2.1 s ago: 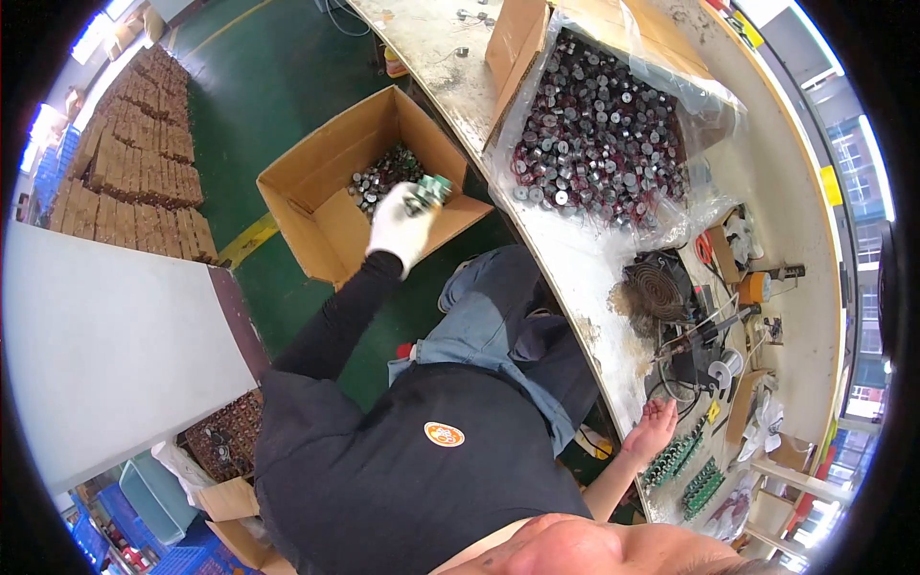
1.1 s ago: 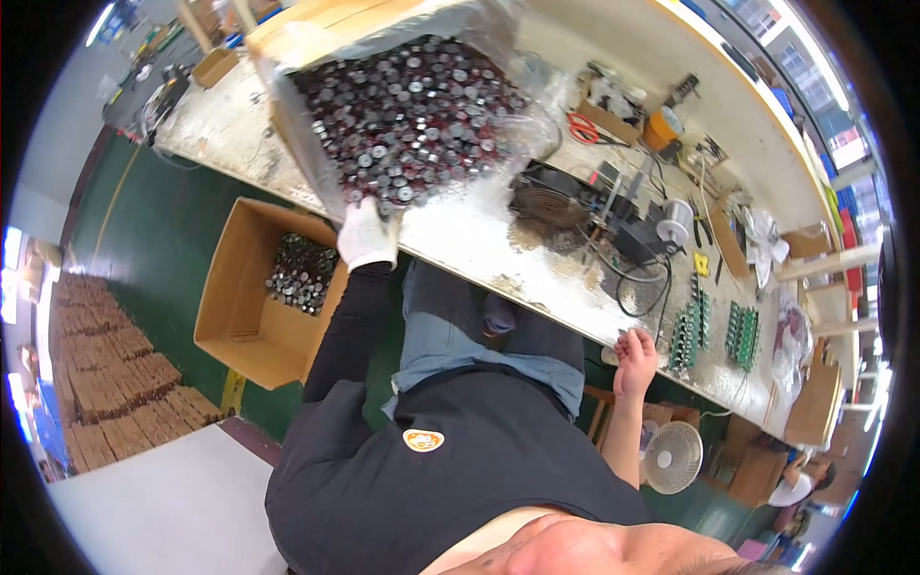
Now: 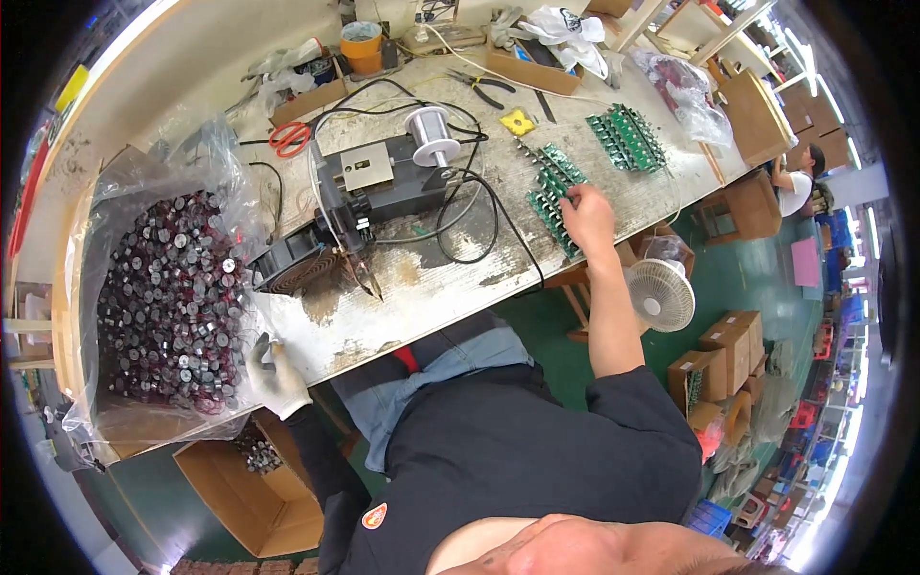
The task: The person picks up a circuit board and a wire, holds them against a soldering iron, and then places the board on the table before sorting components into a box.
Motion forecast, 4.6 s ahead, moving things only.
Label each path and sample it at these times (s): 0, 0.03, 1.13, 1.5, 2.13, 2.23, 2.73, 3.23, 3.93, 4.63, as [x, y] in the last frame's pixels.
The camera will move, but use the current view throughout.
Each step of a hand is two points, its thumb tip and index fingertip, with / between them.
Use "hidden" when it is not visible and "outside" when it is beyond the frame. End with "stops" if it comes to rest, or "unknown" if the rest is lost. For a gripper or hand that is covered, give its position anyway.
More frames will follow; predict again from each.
green circuit board strip: [553, 220] [554, 220] [459, 287] [449, 306] [413, 330] [413, 331] [412, 329] [413, 329] [414, 330] [423, 314]
round metal component with wires: hidden hidden [320, 338] [332, 331] [335, 328] [336, 327] [336, 324] [337, 324] [337, 323] [343, 318]
left hand: [277, 346]/[265, 344] [274, 346]/[264, 345] [350, 331]/[351, 325] [371, 322]/[375, 317] [382, 315]/[386, 313] [381, 314]/[385, 313] [377, 314]/[381, 311] [380, 315]/[383, 312] [382, 315]/[383, 315] [356, 338]/[330, 323]
right hand: [566, 200]/[570, 201] [565, 200]/[569, 202] [470, 277]/[475, 252] [449, 299]/[447, 260] [418, 326]/[408, 289] stops

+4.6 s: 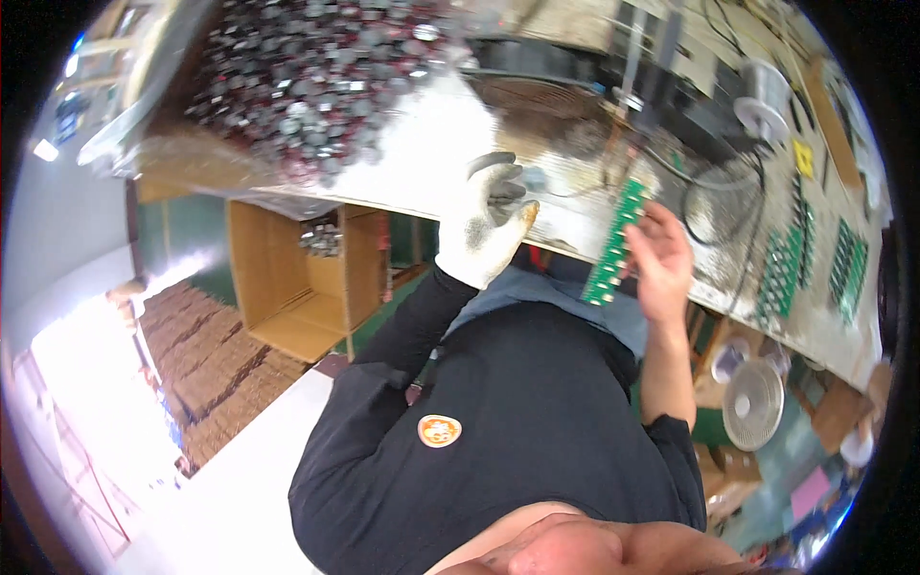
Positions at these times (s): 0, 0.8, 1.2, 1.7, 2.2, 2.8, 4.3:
green circuit board strip: [615, 241] [619, 223] [618, 227] [602, 231] [602, 234] [604, 234] [599, 240]
left hand: [533, 209]/[514, 171] [393, 158]/[387, 152] [445, 156]/[444, 145] [566, 215]/[565, 209] [576, 206]/[574, 203] [575, 203]/[573, 197] [580, 208]/[576, 208]
right hand: [629, 230]/[638, 202] [612, 232]/[632, 195] [612, 237]/[638, 200] [594, 250]/[619, 206] [593, 255]/[620, 209] [595, 257]/[622, 209] [590, 263]/[615, 214]

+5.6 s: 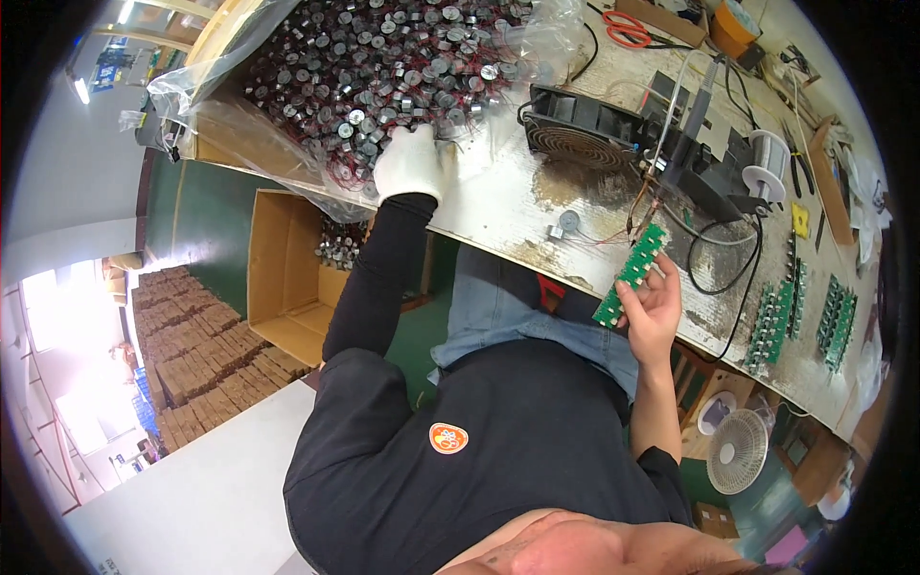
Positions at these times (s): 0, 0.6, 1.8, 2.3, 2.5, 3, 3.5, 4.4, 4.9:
round metal component with wires: hidden [446, 203] [535, 221] hidden hidden hidden hidden hidden hidden
left hand: [448, 148]/[426, 141] [466, 193]/[454, 192] [584, 250]/[580, 245] [605, 253]/[601, 254] [607, 251]/[603, 252] [606, 245]/[605, 247] [604, 246]/[604, 248] [608, 251]/[606, 249] [601, 254]/[592, 247]

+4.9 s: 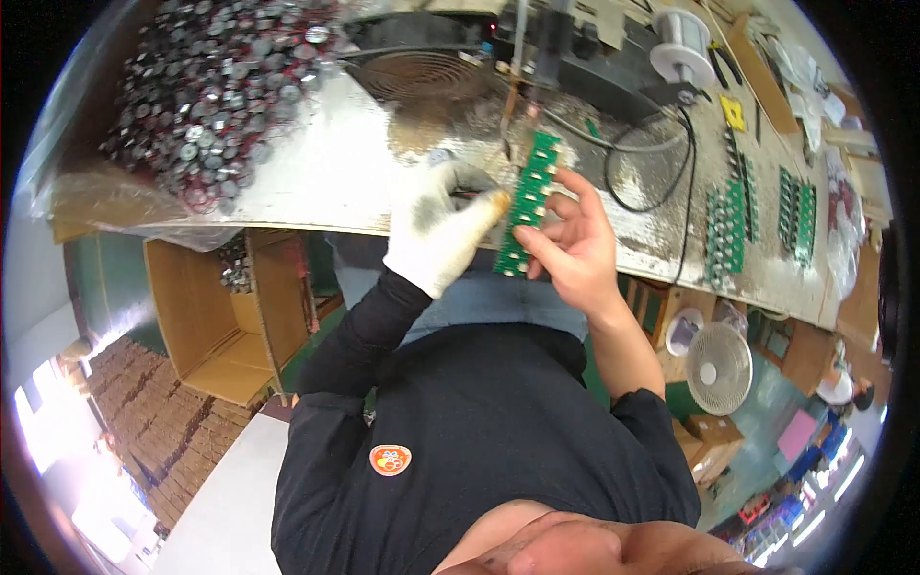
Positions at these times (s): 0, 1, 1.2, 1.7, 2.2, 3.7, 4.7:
green circuit board strip: [528, 204] [554, 189] [551, 189] [545, 193] [537, 188] [539, 185] [539, 180]
round metal component with wires: hidden hidden hidden [281, 178] [407, 171] hidden hidden
left hand: [499, 196]/[488, 191] [228, 191]/[220, 189] [232, 180]/[227, 181] [228, 160]/[230, 147] [447, 193]/[440, 181] [498, 186]/[495, 194] [495, 183]/[495, 187]
right hand: [524, 234]/[548, 172] [545, 210]/[572, 159] [545, 211]/[571, 159] [541, 215]/[567, 163] [531, 231]/[560, 161] [527, 231]/[562, 162] [526, 221]/[563, 153]

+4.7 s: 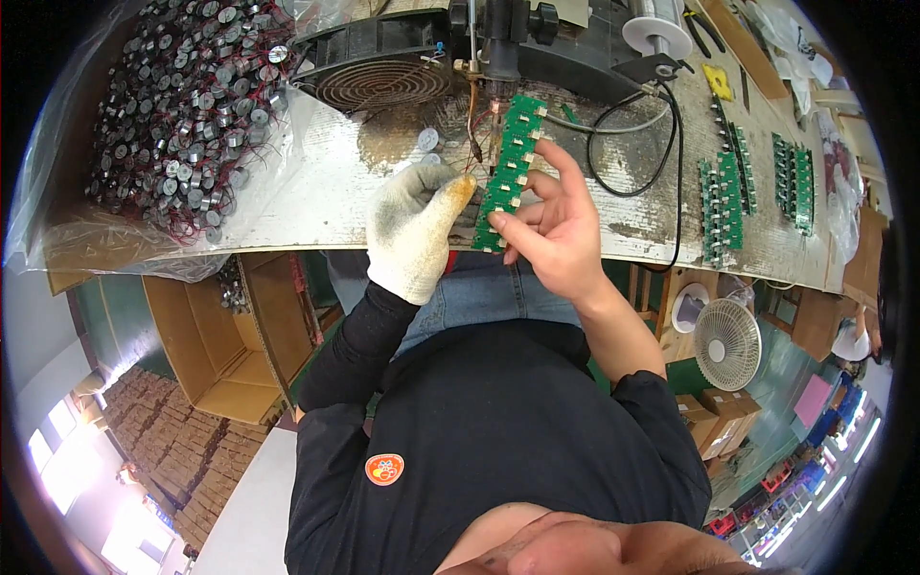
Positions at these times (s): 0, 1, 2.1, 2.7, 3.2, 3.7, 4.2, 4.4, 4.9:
round metal component with wires: hidden hidden hidden hidden hidden hidden hidden [366, 189] [388, 183]
left hand: [463, 184]/[465, 187] [468, 198]/[470, 195] [468, 193]/[473, 191] [264, 190]/[244, 185] [271, 165]/[239, 159] [280, 188]/[260, 190] [364, 190]/[357, 171] [407, 203]/[400, 180] [465, 201]/[462, 191]
right hand: [500, 219]/[532, 142] [500, 227]/[528, 151] [500, 227]/[528, 149] [512, 204]/[538, 139] [513, 201]/[538, 138] [514, 200]/[540, 137] [508, 205]/[531, 141] [504, 218]/[529, 141] [508, 224]/[523, 145]

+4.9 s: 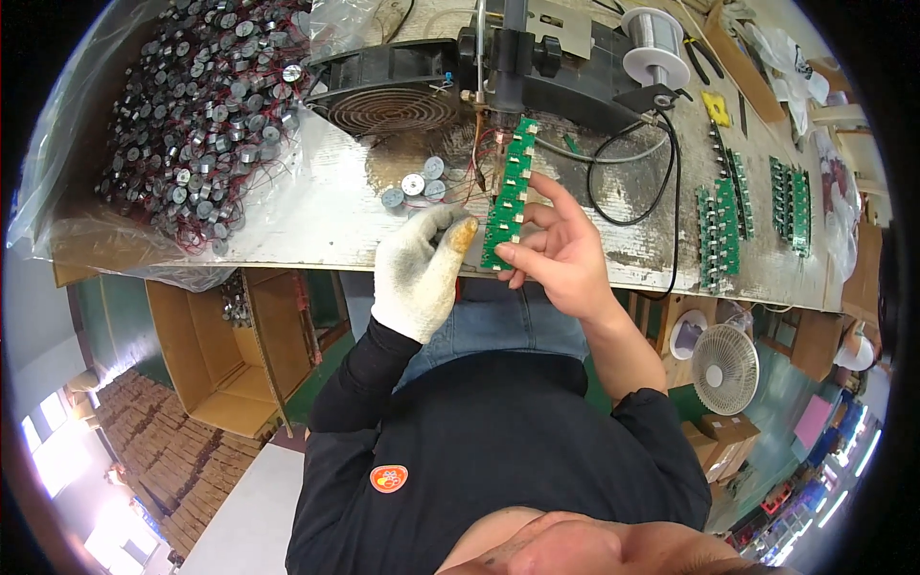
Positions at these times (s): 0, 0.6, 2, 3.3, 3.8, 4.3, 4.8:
green circuit board strip: [510, 194] [514, 186] [515, 191] [533, 181] [528, 175] stops
round metal component with wires: [392, 207] [421, 201] [421, 196] [412, 188] stops
left hand: [467, 228]/[465, 218] [471, 222]/[470, 220] [465, 211]/[460, 216] [359, 202]/[333, 187] [251, 190]/[244, 183] [290, 209]/[282, 197] [312, 230]/[316, 207]
right hand: [508, 251]/[525, 174] [510, 245]/[529, 168] [506, 250]/[529, 174] [523, 230]/[548, 166] [520, 223]/[544, 161] stops

